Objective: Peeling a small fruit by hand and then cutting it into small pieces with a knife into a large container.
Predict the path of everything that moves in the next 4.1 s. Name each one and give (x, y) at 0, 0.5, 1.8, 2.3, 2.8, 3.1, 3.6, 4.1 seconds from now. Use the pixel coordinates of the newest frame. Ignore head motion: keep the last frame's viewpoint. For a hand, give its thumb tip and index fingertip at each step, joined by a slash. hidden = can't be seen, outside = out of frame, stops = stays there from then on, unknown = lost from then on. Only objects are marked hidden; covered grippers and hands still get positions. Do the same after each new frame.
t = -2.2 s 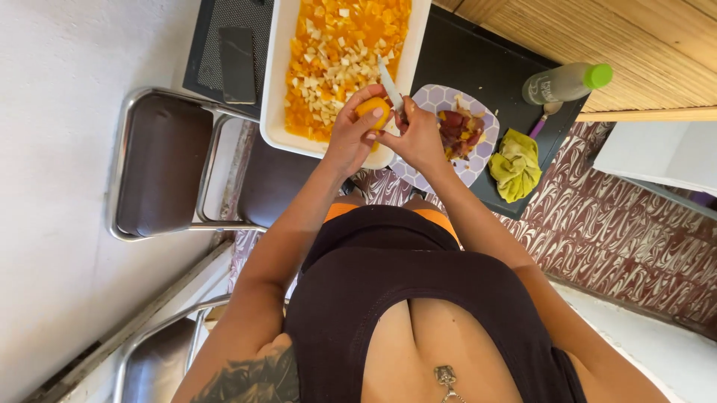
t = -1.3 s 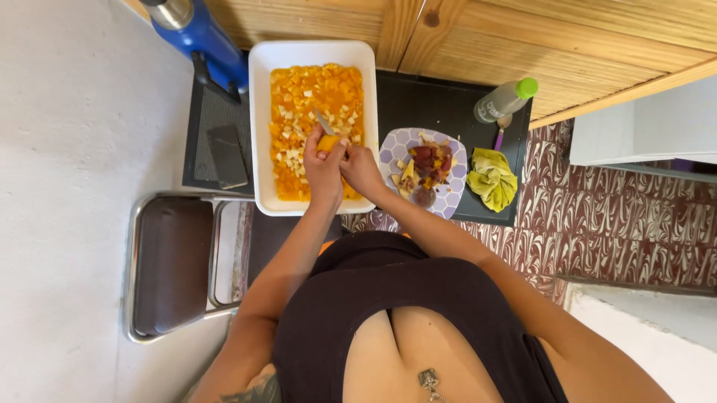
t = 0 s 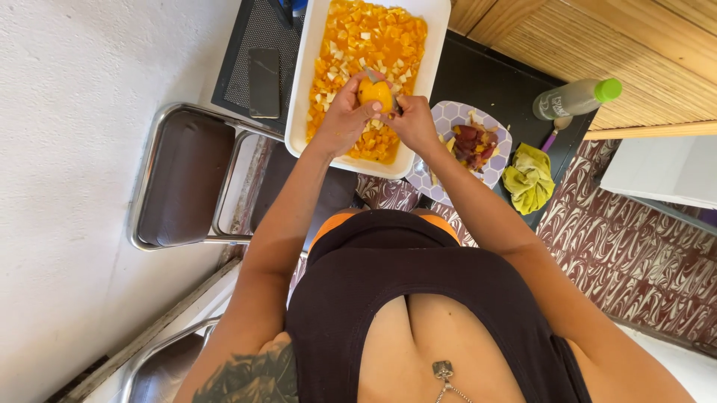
small kitchen knife: (385, 91) (382, 90) (351, 75) (353, 88) (355, 99) (377, 100) (396, 105) (397, 72)
peeled orange fruit: (375, 96) (359, 84) (353, 91) (356, 90) (365, 100) (394, 98) (389, 99) (359, 92)
left hand: (380, 100)/(381, 77) (375, 92)/(365, 70) (343, 92)/(344, 71) (363, 87)/(361, 73) (374, 104)/(372, 94) (394, 108)/(393, 92) (377, 90)/(396, 84) (365, 91)/(367, 90)
right hand: (371, 112)/(406, 117) (368, 110)/(400, 116) (345, 100)/(372, 113) (353, 102)/(380, 125) (366, 106)/(398, 123) (388, 109)/(424, 122) (403, 100)/(435, 103) (389, 88)/(390, 101)

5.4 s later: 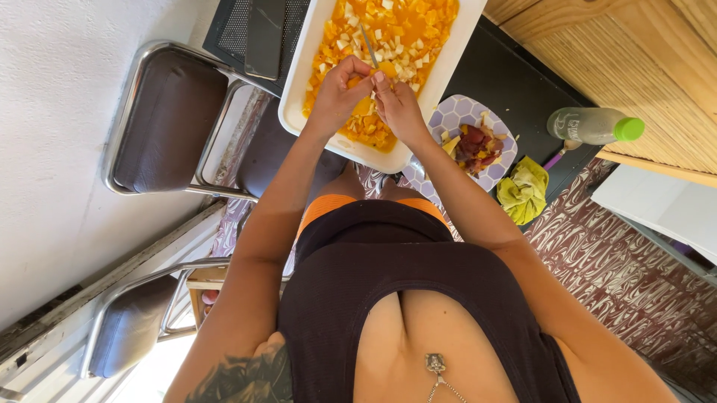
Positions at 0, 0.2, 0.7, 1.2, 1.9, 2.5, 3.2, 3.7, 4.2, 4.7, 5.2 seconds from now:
small kitchen knife: (373, 60) (372, 59) (391, 45) (499, 93) (521, 112) (459, 62) (362, 76) (365, 70) (366, 103) (399, 66) (371, 83)
peeled orange fruit: (358, 85) (355, 78) (358, 82) (451, 146) (462, 168) (382, 121) (363, 89) (369, 82) (367, 92) (358, 81) (359, 89)
left hand: (377, 74)/(371, 81) (374, 71)/(370, 70) (379, 75)/(378, 65) (457, 150)/(486, 132) (471, 168)/(494, 158) (378, 113)/(389, 108) (359, 97)/(346, 78) (372, 84)/(356, 67) (361, 85)/(367, 83) (369, 84)/(363, 74) (388, 98)/(357, 74)
right hand: (377, 73)/(381, 106) (376, 67)/(389, 102) (396, 84)/(406, 70) (491, 123)/(512, 129) (488, 139)/(526, 142) (478, 74)/(471, 107) (356, 113)/(368, 106) (370, 99)/(390, 117) (362, 101)/(397, 118) (384, 93)/(403, 100) (383, 98)/(384, 114)

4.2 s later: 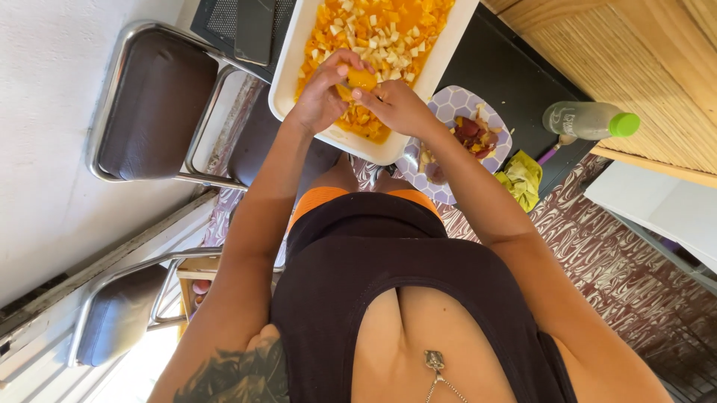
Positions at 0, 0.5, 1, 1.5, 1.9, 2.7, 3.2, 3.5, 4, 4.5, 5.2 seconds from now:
small kitchen knife: (357, 92) (392, 55) (363, 71) (362, 104) (359, 115) (372, 107) (376, 51) (391, 34) (385, 38) (391, 52) (382, 42)
peeled orange fruit: (358, 81) (349, 69) (350, 77) (341, 97) (334, 105) (338, 90) (348, 63) (339, 31) (346, 48) (338, 48) (339, 57)
left hand: (352, 73)/(358, 71) (361, 72)/(355, 62) (380, 87)/(348, 61) (359, 108)/(372, 98) (348, 123)/(359, 110) (362, 104)/(356, 101) (377, 68)/(371, 69) (364, 26)/(359, 23) (378, 50)/(372, 46) (370, 54)/(361, 53) (348, 36)/(349, 16)
right hand: (354, 90)/(389, 108) (376, 83)/(396, 90) (374, 88)/(376, 104) (360, 103)/(386, 127) (352, 105)/(375, 133) (363, 93)/(388, 118) (375, 65)/(379, 89) (392, 28)/(393, 62) (381, 51)/(376, 56) (391, 36)/(391, 66) (386, 29)/(387, 63)

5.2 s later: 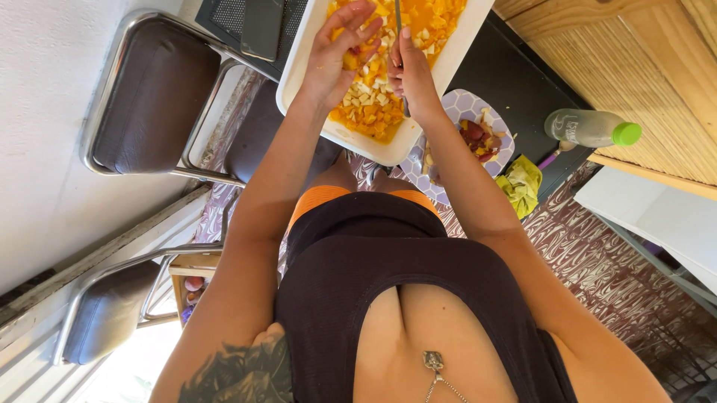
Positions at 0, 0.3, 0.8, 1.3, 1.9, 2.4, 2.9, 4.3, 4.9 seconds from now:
small kitchen knife: (400, 43) (381, 47) (387, 46) (386, 75) (372, 82) (380, 70) (393, 40) (396, 48) (403, 69)
peeled orange fruit: (355, 56) (368, 50) (378, 61) (375, 58) (359, 65) (343, 63) (359, 63) (362, 55) (351, 47)
left hand: (365, 35)/(367, 15) (382, 54)/(369, 25) (385, 78)/(365, 37) (386, 73)/(384, 42) (378, 70)/(386, 57) (367, 70)/(366, 48) (381, 52)/(381, 37) (375, 71)/(371, 56) (370, 56)/(357, 45)
right hand: (405, 30)/(403, 64) (366, 69)/(364, 45) (382, 74)/(379, 61) (380, 67)/(380, 97) (377, 58)/(389, 100) (382, 60)/(399, 98) (376, 67)/(383, 68) (389, 65)/(397, 80) (409, 44)/(405, 77)

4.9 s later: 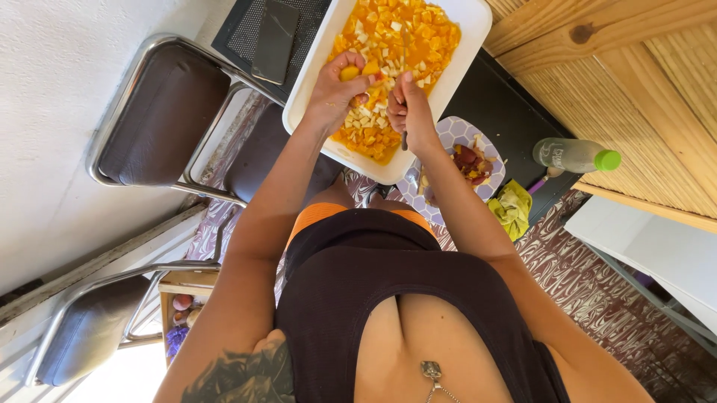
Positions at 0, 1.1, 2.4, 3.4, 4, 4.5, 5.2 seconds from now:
small kitchen knife: (403, 94) (372, 75) (385, 78) (376, 72) (396, 70) (402, 66) (383, 83)
peeled orange fruit: (356, 73) (360, 81) (356, 75) (356, 78) (379, 77) (394, 89) (387, 76)
left hand: (373, 82)/(362, 72) (378, 97)/(361, 78) (382, 77)/(358, 72) (362, 73)/(363, 48) (367, 74)/(362, 60) (387, 96)/(373, 83) (383, 84)/(363, 78)
right hand: (409, 72)/(404, 101) (380, 84)/(391, 114) (386, 68)/(390, 107) (358, 101)/(384, 85) (386, 91)/(388, 104) (389, 97)/(393, 82) (385, 87)/(381, 114)

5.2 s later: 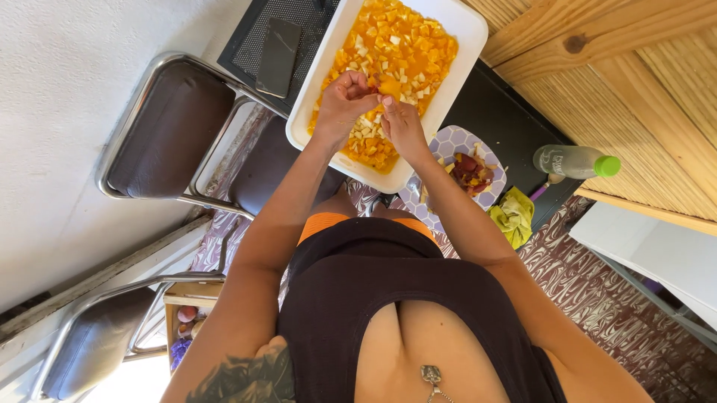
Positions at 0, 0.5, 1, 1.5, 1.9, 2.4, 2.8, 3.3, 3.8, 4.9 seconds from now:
small kitchen knife: (383, 95) (386, 98) (459, 110) (544, 155) (517, 143) (397, 108) (394, 92) (385, 86) (392, 83) (380, 93)
peeled orange fruit: (388, 88) (388, 90) (466, 121) (545, 165) (521, 157) (397, 107) (364, 100) (375, 99) (386, 97) (376, 91)
left hand: (383, 96)/(364, 91) (379, 101)/(372, 82) (425, 97)/(422, 91) (482, 161)/(475, 150) (451, 180)/(459, 162) (395, 109)/(390, 103) (370, 101)/(366, 96) (374, 99)/(380, 90) (380, 99)/(379, 89) (376, 99)/(371, 89)
right hand: (386, 99)/(382, 125) (389, 102)/(406, 125) (464, 128)/(458, 152) (545, 173)/(523, 199) (523, 163)/(512, 188) (396, 120)/(423, 128) (384, 111)/(407, 125) (386, 98)/(383, 121) (391, 99)/(376, 111) (379, 92)/(392, 132)

